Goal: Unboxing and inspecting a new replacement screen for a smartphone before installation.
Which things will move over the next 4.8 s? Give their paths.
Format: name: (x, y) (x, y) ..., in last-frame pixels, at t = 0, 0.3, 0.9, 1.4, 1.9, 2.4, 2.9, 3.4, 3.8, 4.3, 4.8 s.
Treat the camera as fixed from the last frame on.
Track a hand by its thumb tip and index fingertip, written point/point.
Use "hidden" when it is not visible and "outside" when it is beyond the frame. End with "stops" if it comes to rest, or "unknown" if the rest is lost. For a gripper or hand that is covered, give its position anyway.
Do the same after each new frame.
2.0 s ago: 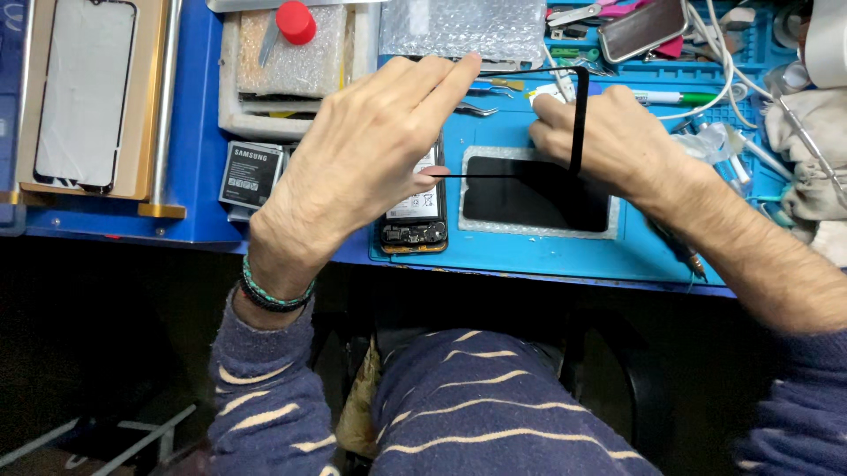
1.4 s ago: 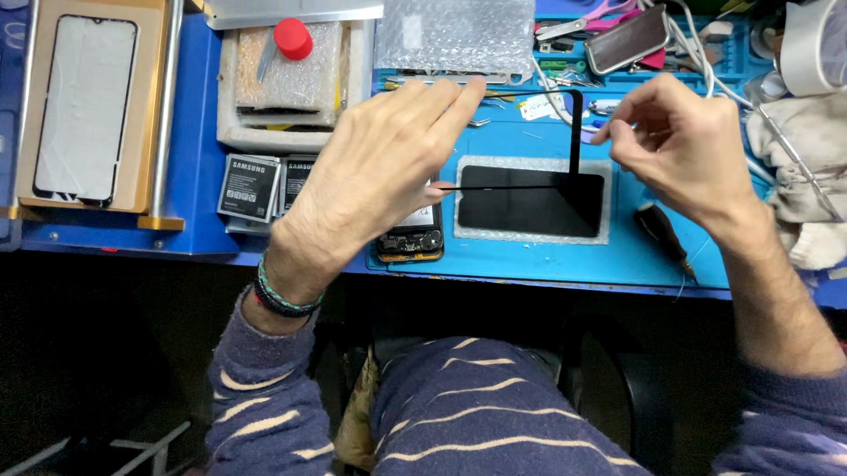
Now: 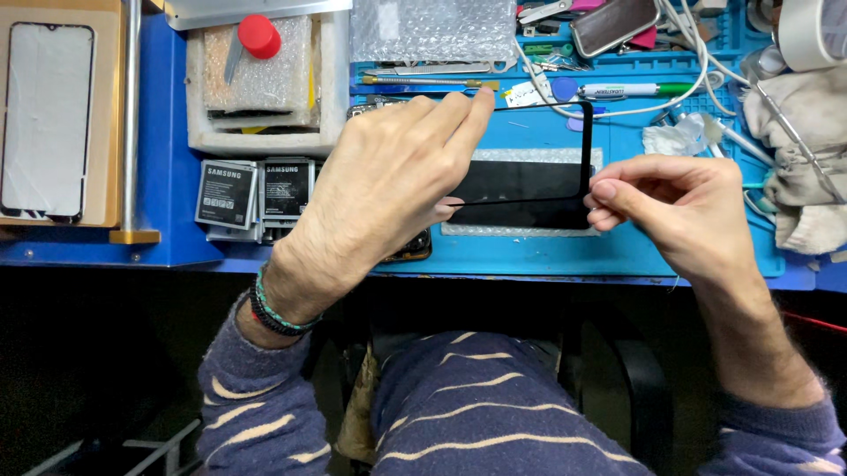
right hand: (597, 186)/(596, 186) (596, 188)/(597, 187) (594, 187)/(595, 186) (594, 190)/(595, 187) (596, 193)/(603, 179) (597, 197)/(618, 169) (596, 197)/(616, 170) (596, 198)/(616, 167) (596, 200)/(613, 162) (598, 202)/(612, 162) (597, 201)/(604, 166)

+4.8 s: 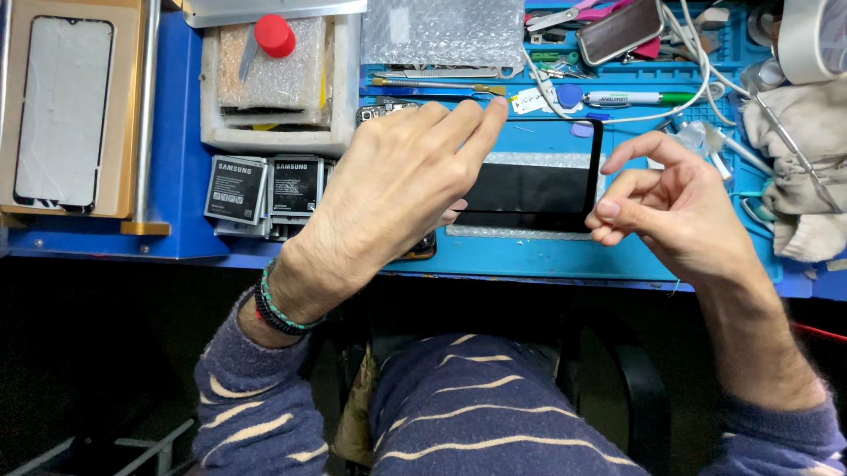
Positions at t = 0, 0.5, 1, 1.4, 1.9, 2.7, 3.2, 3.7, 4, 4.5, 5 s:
left hand: (452, 201)/(498, 98) (451, 207)/(493, 99) (450, 207)/(490, 97) (449, 208)/(491, 98) (448, 207)/(490, 99) (447, 196)/(493, 99) (445, 201)/(485, 100) (442, 212)/(481, 111) (440, 214)/(478, 111) (440, 213)/(477, 112) (447, 214)/(489, 120)
right hand: (600, 205)/(607, 171) (639, 184)/(614, 176) (595, 207)/(615, 176) (585, 206)/(599, 200) (600, 201)/(597, 205) (598, 203)/(595, 205) (595, 160)/(603, 150) (524, 130)/(525, 125) (520, 123)/(535, 121) (582, 95)/(583, 98) (620, 127)/(628, 128)

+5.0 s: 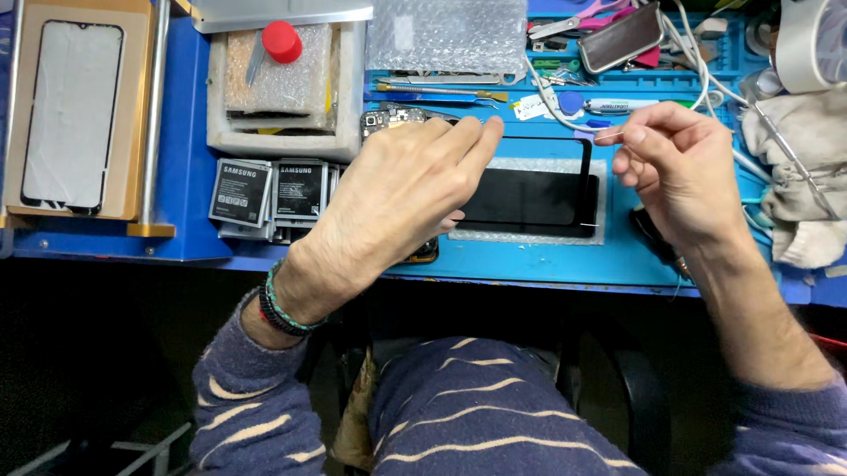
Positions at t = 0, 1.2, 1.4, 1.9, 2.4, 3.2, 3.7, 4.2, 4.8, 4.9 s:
left hand: (450, 216)/(493, 124) (444, 182)/(499, 131) (442, 191)/(498, 132) (455, 210)/(501, 127) (450, 217)/(501, 129) (451, 218)/(500, 129) (450, 220)/(499, 127) (458, 222)/(498, 129) stops
right hand: (622, 132)/(630, 133) (622, 140)/(624, 145) (621, 140)/(624, 147) (631, 138)/(631, 143) (621, 143)/(620, 152) stops

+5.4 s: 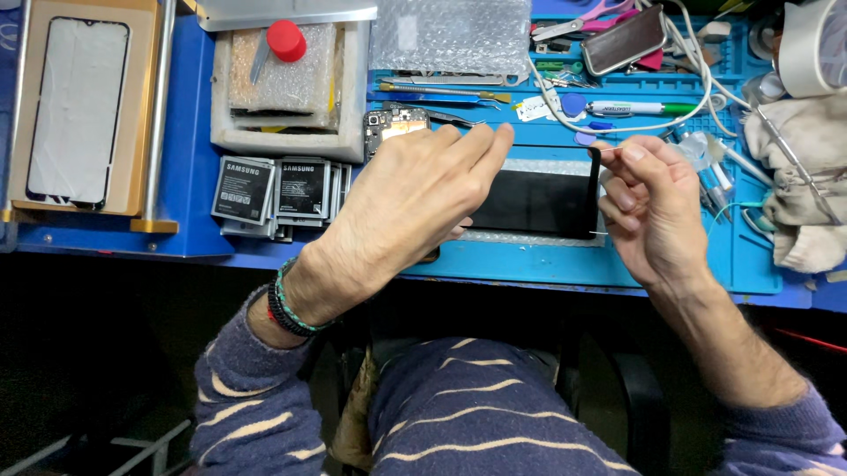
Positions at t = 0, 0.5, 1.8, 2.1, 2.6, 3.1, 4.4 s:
clear front glass panel with black border: (504, 186) (507, 185) (471, 161) (470, 164) (469, 163) (472, 166) (503, 193)
left hand: (454, 213)/(502, 127) (450, 204)/(503, 129) (432, 210)/(465, 98) (429, 208)/(464, 100) (426, 206)/(460, 99) (427, 203)/(468, 109) (456, 177)/(499, 141)
right hand: (627, 150)/(626, 160) (640, 150)/(628, 154) (532, 197)/(525, 188) (543, 191)/(532, 193) (534, 172)/(533, 198) (559, 140)/(562, 139) (621, 154)/(623, 151)

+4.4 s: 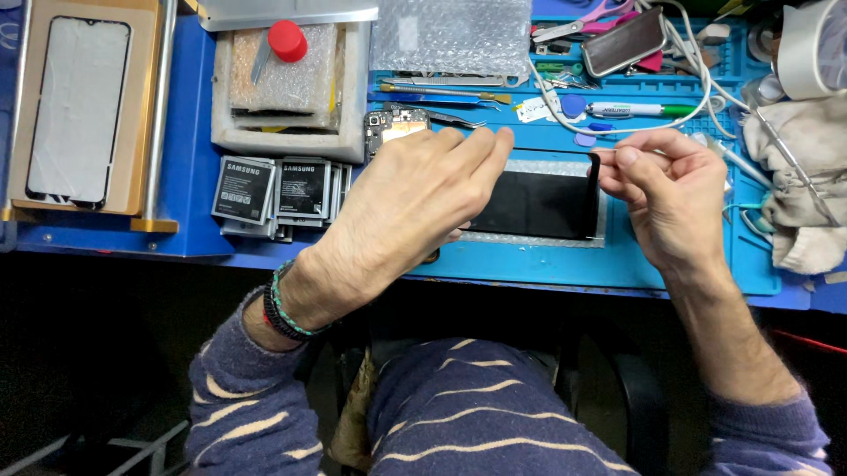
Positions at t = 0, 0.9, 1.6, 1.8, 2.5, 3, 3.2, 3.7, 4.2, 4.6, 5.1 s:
left hand: (456, 175)/(499, 138) (462, 172)/(502, 138) (452, 181)/(500, 141) (455, 177)/(500, 144) (449, 189)/(502, 138) (458, 177)/(499, 141) (454, 179)/(495, 149) (444, 198)/(498, 145) (445, 207)/(500, 138) (455, 220)/(498, 131) (471, 216)/(507, 142)
right hand: (620, 153)/(622, 150) (622, 155)/(627, 164) (618, 156)/(631, 169) (620, 156)/(633, 170) (619, 155)/(633, 169) (618, 155)/(632, 169) (618, 156)/(631, 169) (616, 159)/(628, 169) (617, 156)/(624, 165) (655, 146)/(641, 147) (552, 242)/(568, 136)

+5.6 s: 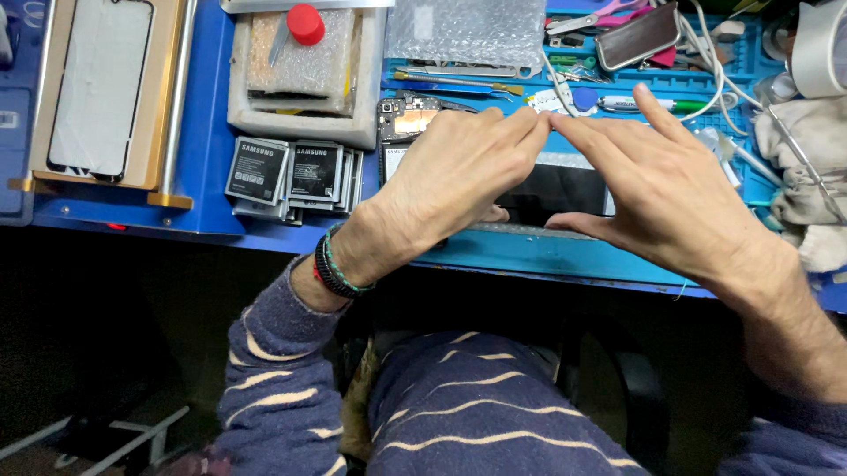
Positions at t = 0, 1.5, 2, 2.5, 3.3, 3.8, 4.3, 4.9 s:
clear front glass panel with black border: (543, 178) (643, 115) (640, 116) (639, 116) (636, 118) (630, 118) (629, 119) (623, 122)
left hand: (506, 217)/(552, 111) (448, 184)/(402, 133) (444, 185)/(407, 123) (441, 185)/(405, 125) (439, 173)/(405, 116) (442, 174)/(407, 112) (449, 177)/(392, 130) (438, 173)/(391, 128)
right hand: (569, 223)/(573, 107) (650, 172)/(687, 68) (648, 175)/(690, 67) (649, 173)/(689, 66) (640, 178)/(677, 71) (634, 176)/(673, 70) (634, 179)/(672, 71) (628, 183)/(664, 78)

